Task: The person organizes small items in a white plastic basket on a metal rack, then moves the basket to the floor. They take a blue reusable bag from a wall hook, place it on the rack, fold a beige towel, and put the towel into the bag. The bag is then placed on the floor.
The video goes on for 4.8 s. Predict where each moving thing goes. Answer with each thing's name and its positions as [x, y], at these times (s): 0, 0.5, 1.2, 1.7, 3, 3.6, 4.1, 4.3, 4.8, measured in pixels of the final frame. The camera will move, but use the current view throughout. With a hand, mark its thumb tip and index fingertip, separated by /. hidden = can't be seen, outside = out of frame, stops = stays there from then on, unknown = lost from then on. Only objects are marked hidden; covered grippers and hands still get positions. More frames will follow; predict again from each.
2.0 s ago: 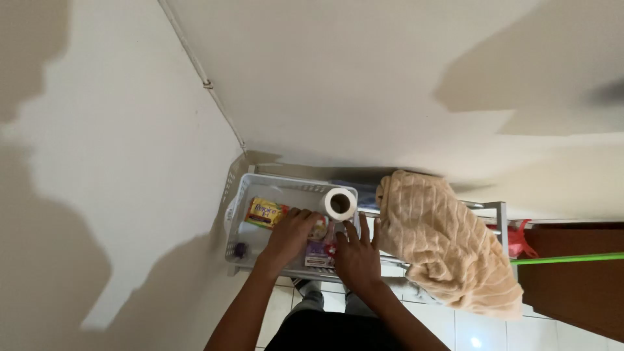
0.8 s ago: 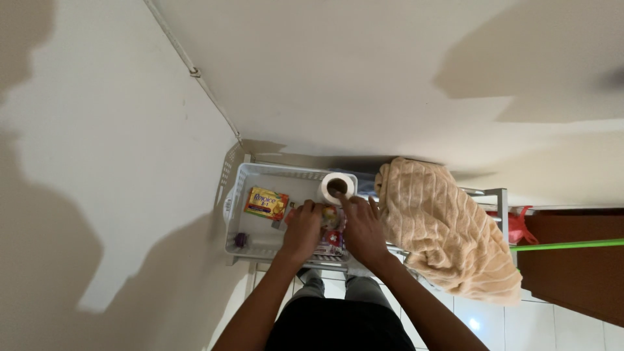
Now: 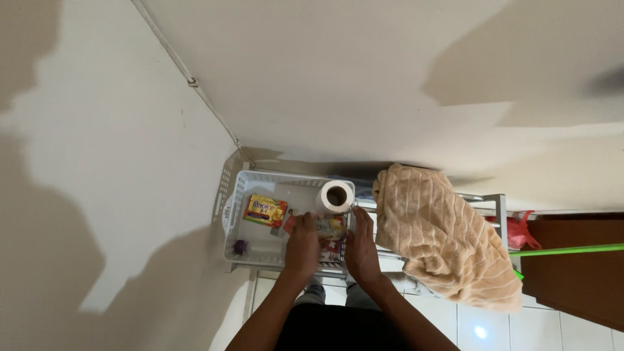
yellow shampoo sachet pack: [265, 210] [265, 210] [265, 210] [265, 210] [265, 210] [268, 218] [277, 218] [287, 225] [291, 226]
small bottle with purple cap: [240, 248] [240, 248] [240, 248] [240, 248] [300, 192] [305, 189] stops
left hand: [318, 238]/[313, 216] [321, 236]/[312, 215] [246, 231]/[242, 224] [216, 263]/[216, 258] [305, 207]/[295, 186] [258, 217]/[260, 207] [275, 227]/[267, 219] [278, 225]/[276, 218] [281, 234]/[276, 228]
right hand: [350, 232]/[356, 209] [348, 230]/[353, 208] [308, 241]/[310, 224] [248, 243]/[247, 221] [303, 261]/[302, 242] [306, 260]/[305, 243] stops

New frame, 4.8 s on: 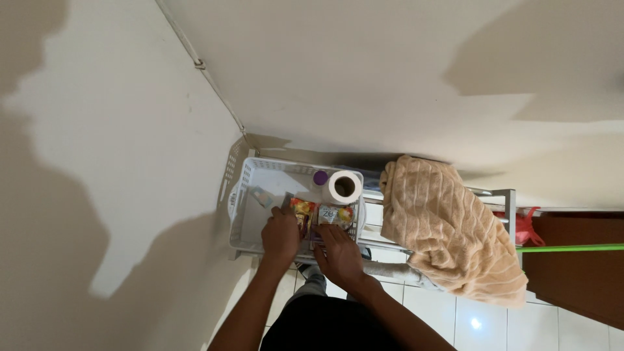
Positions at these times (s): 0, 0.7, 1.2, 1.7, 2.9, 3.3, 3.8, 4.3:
small pale wrapper: [262, 198] [262, 198] [262, 198] [249, 193] hidden hidden hidden hidden
left hand: [291, 222]/[286, 215] [301, 236]/[300, 234] [265, 215]/[259, 187] [265, 201]/[260, 197] [261, 221]/[262, 223] [273, 218]/[274, 216] [270, 233]/[270, 226] [281, 229]/[274, 229]
right hand: [318, 247]/[316, 230] [317, 247]/[314, 232] [317, 245]/[315, 231] [315, 243]/[312, 234] [305, 233]/[296, 225] [304, 230]/[290, 213] [301, 226]/[293, 199] [303, 224]/[293, 192]

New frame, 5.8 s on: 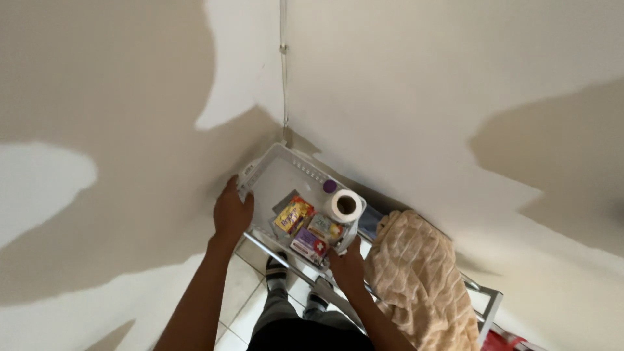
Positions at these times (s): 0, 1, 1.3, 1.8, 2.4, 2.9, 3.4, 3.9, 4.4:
white plastic basket: [299, 207] [273, 284] [271, 326] outside outside outside [255, 340] [242, 270] [235, 239]
yellow shampoo sachet pack: [293, 214] [276, 293] [272, 330] outside outside outside [256, 337] [243, 273] [233, 239]
Zen soap box: [326, 228] [308, 280] [297, 308] outside outside outside [269, 323] [255, 264] [245, 233]
small bottle with purple cap: [330, 186] [280, 241] [264, 283] [248, 345] outside outside [251, 320] [240, 251] hidden
left hand: [250, 194]/[234, 175] [212, 316]/[198, 317] outside outside outside outside outside [222, 309]/[215, 305] [212, 271]/[206, 265]
right hand: [328, 250]/[346, 235] [331, 281]/[330, 261] [322, 300]/[325, 287] outside/[303, 347] outside outside [287, 316]/[288, 308] [275, 255]/[276, 247] [269, 224]/[273, 217]

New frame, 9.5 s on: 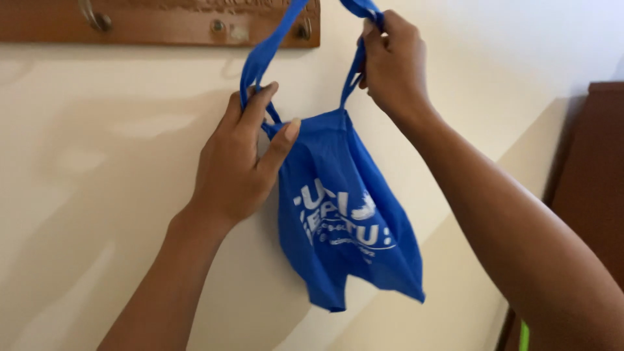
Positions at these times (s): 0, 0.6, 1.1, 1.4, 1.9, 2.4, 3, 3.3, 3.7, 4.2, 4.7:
blue reusable bag: [343, 210] [356, 278] [348, 326] outside outside outside outside outside outside outside outside
left hand: [297, 129]/[271, 88] [326, 205]/[325, 201] [363, 208]/[363, 206] [393, 246]/[396, 243] [368, 328]/[369, 327] outside outside outside outside outside outside
right hand: [367, 23]/[364, 45] [418, 191]/[421, 207] outside outside outside outside outside outside outside outside outside

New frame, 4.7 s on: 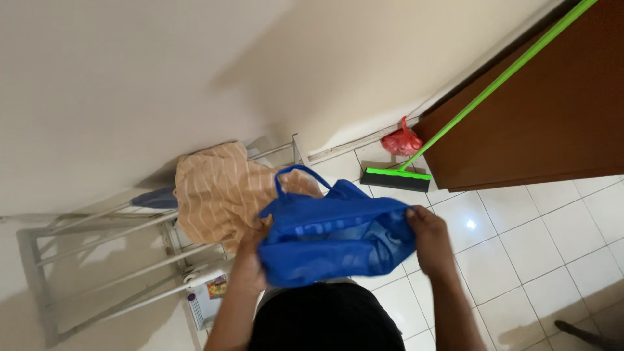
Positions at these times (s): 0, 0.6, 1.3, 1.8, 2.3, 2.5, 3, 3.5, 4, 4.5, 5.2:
blue reusable bag: [334, 237] [349, 232] [344, 251] [360, 249] [313, 257] [254, 253] [126, 250] [132, 239] [120, 236] [115, 233] [128, 226]
beige striped towel: [226, 195] [226, 195] [226, 195] [226, 195] [226, 195] [226, 195] [226, 195] [226, 195] [226, 195] [229, 188] [240, 178]
left hand: [268, 220]/[277, 215] [273, 242]/[274, 216] [322, 231]/[286, 214] [300, 229]/[302, 226] [286, 261]/[280, 233] [209, 257]/[210, 221] [71, 240]/[56, 213] [135, 240]/[148, 224] [115, 245]/[123, 226] [114, 245]/[121, 228] [233, 233]/[236, 222]
right hand: [409, 211]/[401, 215] [413, 215]/[410, 214] [356, 220]/[355, 222] [409, 204]/[405, 211] [352, 221]/[343, 217] [305, 235]/[294, 226] [188, 243]/[178, 231] [138, 300]/[141, 275] [127, 281]/[134, 262] [251, 190]/[273, 158] [283, 182]/[294, 165]

